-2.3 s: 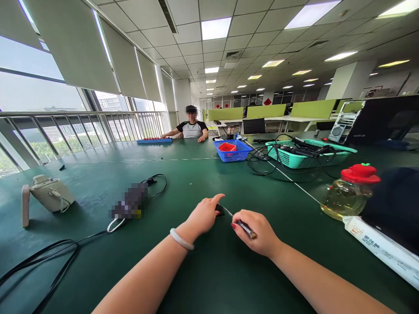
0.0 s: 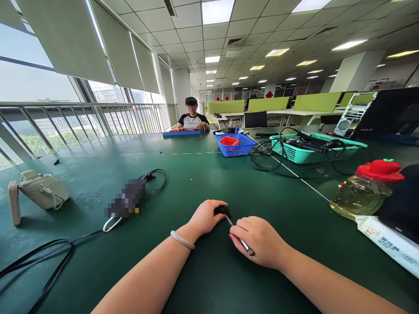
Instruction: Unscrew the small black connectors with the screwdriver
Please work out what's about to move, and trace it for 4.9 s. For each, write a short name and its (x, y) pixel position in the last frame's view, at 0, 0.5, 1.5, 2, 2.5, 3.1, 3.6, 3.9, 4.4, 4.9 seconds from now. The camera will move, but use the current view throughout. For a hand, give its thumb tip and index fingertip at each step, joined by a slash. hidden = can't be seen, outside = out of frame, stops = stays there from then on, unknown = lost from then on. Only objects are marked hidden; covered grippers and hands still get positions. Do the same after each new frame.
screwdriver: (240, 239) (241, 238) (242, 238) (241, 237) (241, 237) (250, 219) (247, 227) (245, 236) stops
right hand: (234, 232)/(237, 240) (235, 232)/(237, 240) (236, 232)/(238, 240) (236, 231)/(239, 240) (237, 230)/(239, 239) (242, 215)/(243, 223) (242, 224)/(242, 232) (239, 231)/(239, 239) stops

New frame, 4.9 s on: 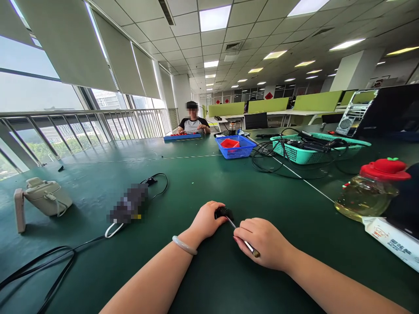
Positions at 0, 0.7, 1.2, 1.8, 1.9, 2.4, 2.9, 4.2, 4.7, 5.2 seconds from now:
screwdriver: (244, 240) (243, 237) (244, 228) (256, 206) (256, 206) (252, 213) (250, 217) (247, 233) (246, 223) (252, 216)
right hand: (238, 234)/(240, 242) (238, 231)/(240, 239) (239, 224)/(239, 229) (248, 205)/(248, 206) (250, 204)/(248, 207) (244, 210)/(245, 218) (242, 216)/(242, 224) (243, 232)/(240, 237) (241, 222)/(239, 227) (245, 213)/(243, 220)

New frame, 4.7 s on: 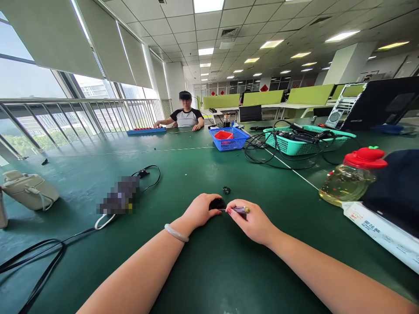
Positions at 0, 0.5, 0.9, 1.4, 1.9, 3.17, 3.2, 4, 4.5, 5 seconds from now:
screwdriver: (236, 210) (242, 203) (242, 204) (243, 195) stops
small black connector housing: (217, 204) (218, 204) (216, 200) (218, 203) (214, 200) (210, 213) (207, 217) (78, 261) stops
small round black connector insert: (227, 190) (227, 190) (227, 190) (227, 190) (226, 193) hidden hidden (97, 243) stops
left hand: (221, 212)/(222, 199) (220, 210)/(222, 197) (218, 203)/(223, 191) (212, 197)/(213, 199) (216, 204)/(219, 200) (212, 217)/(216, 211) (208, 220)/(211, 214) (81, 242)/(92, 229) (68, 245)/(94, 230) (70, 244)/(97, 229)
right hand: (231, 209)/(229, 215) (235, 201)/(234, 208) (238, 201)/(235, 206) (239, 197)/(234, 193) (240, 196)/(236, 197) (249, 188)/(244, 195) stops

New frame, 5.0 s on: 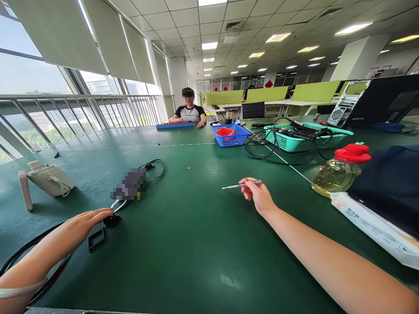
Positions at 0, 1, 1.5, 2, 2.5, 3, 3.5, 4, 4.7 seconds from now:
small black connector housing: (96, 239) (93, 241) (99, 228) (103, 226) (104, 226) (104, 225) (104, 227) (104, 227) (207, 200)
left hand: (89, 224)/(110, 212) (99, 237)/(96, 224) (103, 224)/(111, 207) (105, 226)/(117, 207) (109, 226)/(115, 208) (108, 224)/(115, 204) (112, 227)/(118, 203) (114, 226)/(115, 205) (207, 204)/(211, 196)

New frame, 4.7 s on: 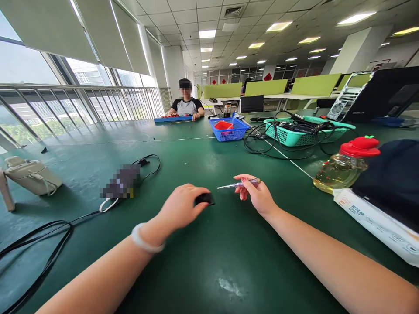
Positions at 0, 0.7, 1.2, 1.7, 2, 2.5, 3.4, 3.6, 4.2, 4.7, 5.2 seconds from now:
screwdriver: (240, 184) (243, 209) (241, 211) (239, 212) (246, 189) (247, 189) (240, 210) (237, 211) (241, 210) (239, 211) (235, 213)
small black connector housing: (204, 199) (220, 195) stops
left hand: (204, 203)/(208, 194) (224, 201)/(224, 192) (224, 200)/(223, 193) stops
right hand: (241, 177)/(235, 180) (230, 208)/(236, 215) (229, 207)/(234, 215) (227, 209)/(234, 217) (241, 175)/(243, 191) (245, 177)/(244, 193) (229, 204)/(234, 212) (226, 208)/(231, 212) (228, 205)/(234, 210) (228, 206)/(233, 212) (225, 209)/(229, 213)

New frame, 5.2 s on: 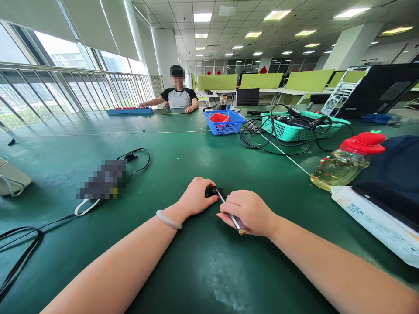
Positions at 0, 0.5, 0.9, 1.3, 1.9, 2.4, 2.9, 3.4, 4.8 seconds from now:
screwdriver: (232, 215) (233, 208) (242, 197) (241, 196) (239, 198) (229, 215) (236, 207) (234, 211) (233, 206)
right hand: (220, 211)/(225, 215) (221, 207)/(225, 209) (231, 194)/(232, 200) (233, 192)/(232, 199) (231, 194)/(230, 201) (219, 214)/(229, 218) (224, 202)/(231, 211) (222, 208)/(231, 216) (223, 202)/(230, 211)

